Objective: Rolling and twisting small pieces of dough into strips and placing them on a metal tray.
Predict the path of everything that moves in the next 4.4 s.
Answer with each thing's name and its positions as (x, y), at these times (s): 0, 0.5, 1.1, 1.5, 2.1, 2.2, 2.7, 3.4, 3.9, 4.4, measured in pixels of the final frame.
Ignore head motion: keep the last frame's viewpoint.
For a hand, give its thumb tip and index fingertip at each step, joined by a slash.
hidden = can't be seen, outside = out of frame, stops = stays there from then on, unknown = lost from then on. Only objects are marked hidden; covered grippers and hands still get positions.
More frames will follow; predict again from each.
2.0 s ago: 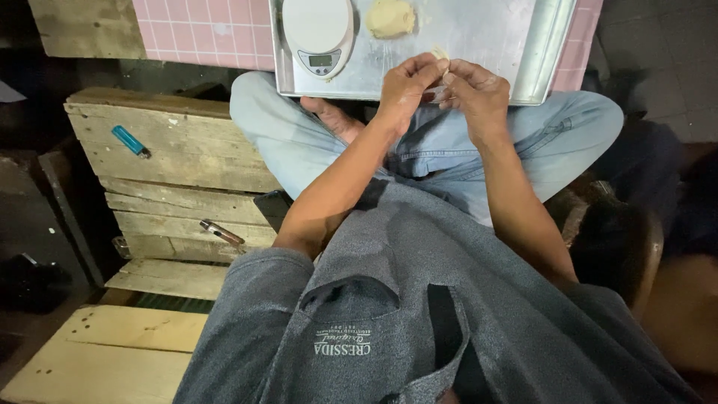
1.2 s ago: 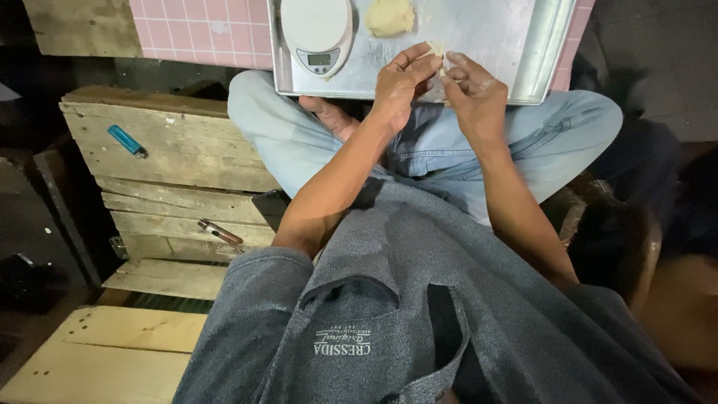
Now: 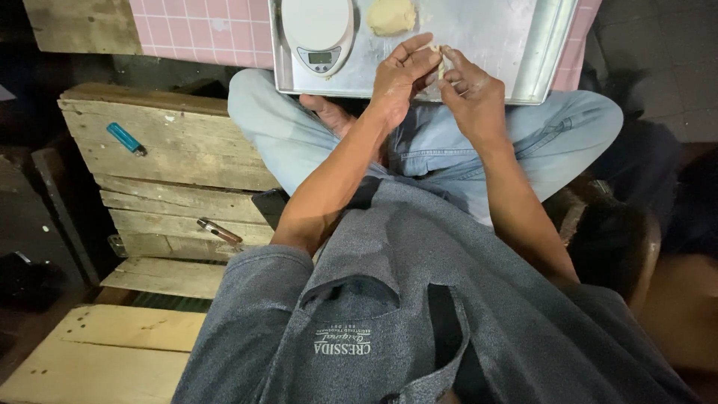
twisted dough strip: (440, 62) (443, 65) (438, 66) (447, 64) (443, 31) (438, 14) hidden hidden hidden outside
left hand: (433, 59)/(431, 41) (431, 58)/(435, 52) (429, 57)/(434, 42) (431, 62)/(437, 50) (421, 32)/(424, 25) (415, 13)/(418, 9) outside outside outside outside
right hand: (441, 86)/(446, 49) (445, 85)/(445, 52) (444, 87)/(444, 59) (459, 79)/(458, 67) (463, 41)/(468, 27) (460, 22)/(464, 7) outside (469, 56)/(470, 47) (465, 57)/(467, 46) (489, 45)/(494, 32)

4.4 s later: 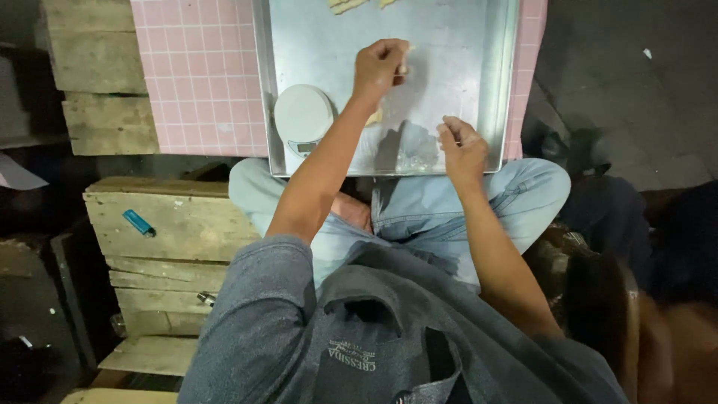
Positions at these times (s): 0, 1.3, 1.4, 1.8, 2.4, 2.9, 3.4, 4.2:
small piece of dough: hidden hidden hidden hidden hidden (383, 150) (372, 166) hidden
left hand: (397, 48)/(406, 46) (359, 81)/(354, 56) (362, 129)/(362, 98) (360, 125)/(363, 105) (362, 127)/(370, 111) (357, 128)/(362, 108) (363, 175)/(365, 156) (316, 126)/(315, 106)
right hand: (441, 131)/(444, 120) (414, 143)/(416, 132) (401, 139)/(408, 125) (378, 128)/(375, 113) (379, 124)/(381, 115) (380, 158)/(385, 152) (383, 143)/(374, 154) (394, 153)/(393, 149)

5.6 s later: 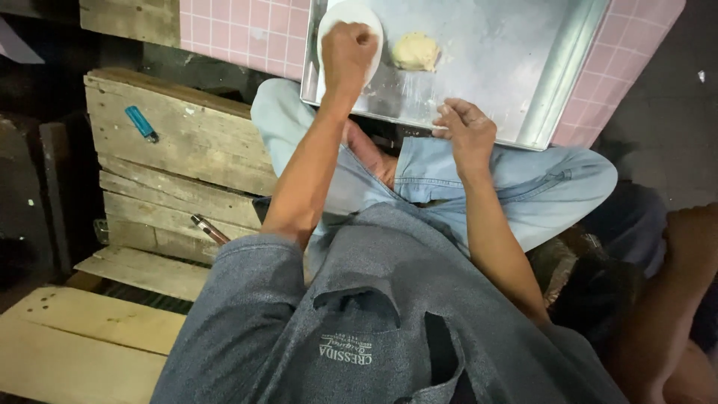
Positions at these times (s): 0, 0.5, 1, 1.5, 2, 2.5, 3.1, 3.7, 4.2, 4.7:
left hand: (376, 43)/(369, 36) (431, 109)/(431, 111) (437, 107)/(435, 97) (428, 103)/(432, 108) (353, 47)/(352, 36) (432, 113)/(428, 104) (421, 110)/(427, 111) (426, 106)/(430, 112) (431, 106)/(433, 118) (450, 85)/(450, 99)
right hand: (446, 111)/(447, 102) (433, 121)/(445, 100) (439, 113)/(446, 101) (428, 110)/(445, 99) (439, 118)/(442, 104) (439, 109)/(442, 102) (424, 120)/(431, 107) (426, 121)/(434, 112) (422, 123)/(434, 93) (453, 89)/(475, 32)

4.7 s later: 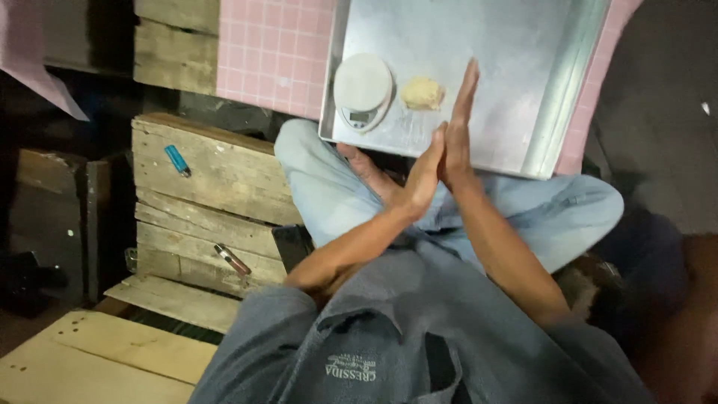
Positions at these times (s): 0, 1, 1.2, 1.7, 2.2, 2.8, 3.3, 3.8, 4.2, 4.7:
left hand: (440, 114)/(445, 128) (452, 152)/(447, 125) (455, 156)/(449, 140) (451, 154)/(458, 133) (451, 155)/(454, 138) stops
right hand: (444, 118)/(462, 70) (461, 97)/(485, 71) (458, 65)/(491, 38) (463, 60)/(490, 28) (463, 45)/(503, 9) (504, 52)/(505, 33) (493, 34)/(494, 60) (482, 106)/(483, 95) (459, 87)/(486, 58) unknown

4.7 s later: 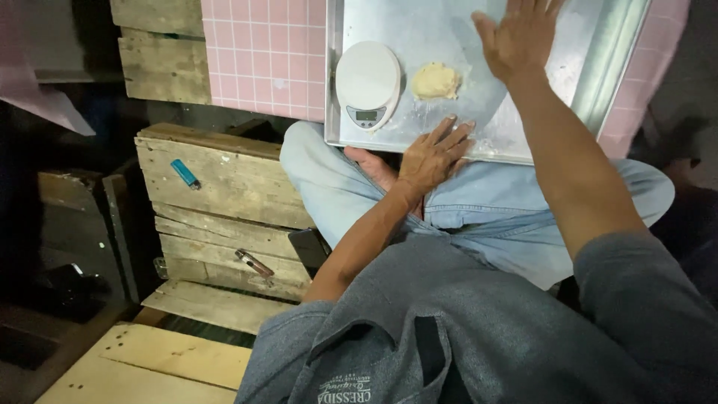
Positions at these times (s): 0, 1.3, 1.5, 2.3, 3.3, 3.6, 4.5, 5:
small piece of dough: hidden hidden hidden hidden (544, 6) (548, 12) (523, 99) (461, 154)
left hand: (467, 159)/(470, 139) (466, 160)/(469, 142) (466, 159)/(466, 140) (477, 165)/(469, 137) (525, 49)/(525, 1) (517, 63)/(518, 8) (508, 105)/(513, 97) (454, 143)/(457, 135)

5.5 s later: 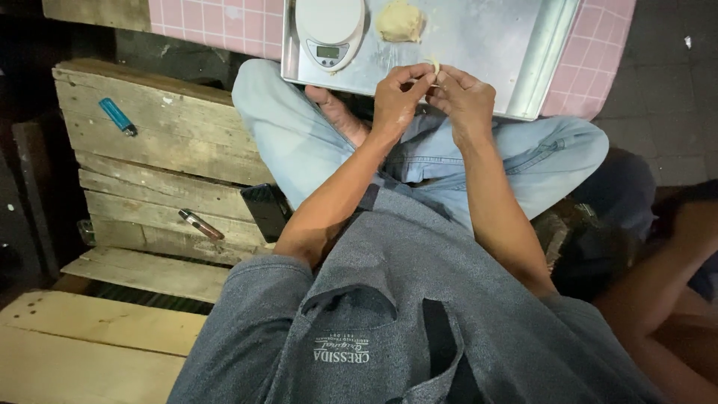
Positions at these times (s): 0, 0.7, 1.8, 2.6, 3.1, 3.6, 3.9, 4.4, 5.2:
small piece of dough: (433, 71) (431, 75) (428, 80) (430, 67) (425, 61) (426, 59) (425, 66) (426, 68) (415, 61)
left hand: (430, 79)/(433, 73) (427, 78)/(429, 74) (416, 72)/(429, 83) (425, 76)/(430, 71) (422, 69)/(421, 54) (424, 64)/(421, 52) (423, 57)/(412, 48) (423, 51)/(420, 55) (411, 59)/(407, 65)
right hand: (442, 76)/(440, 69) (441, 79)/(439, 72) (438, 82)/(437, 73) (437, 74)/(439, 69) (430, 78)/(438, 57) (428, 72)/(433, 52) (424, 72)/(431, 57) (429, 64)/(437, 52) (418, 77)/(424, 52)

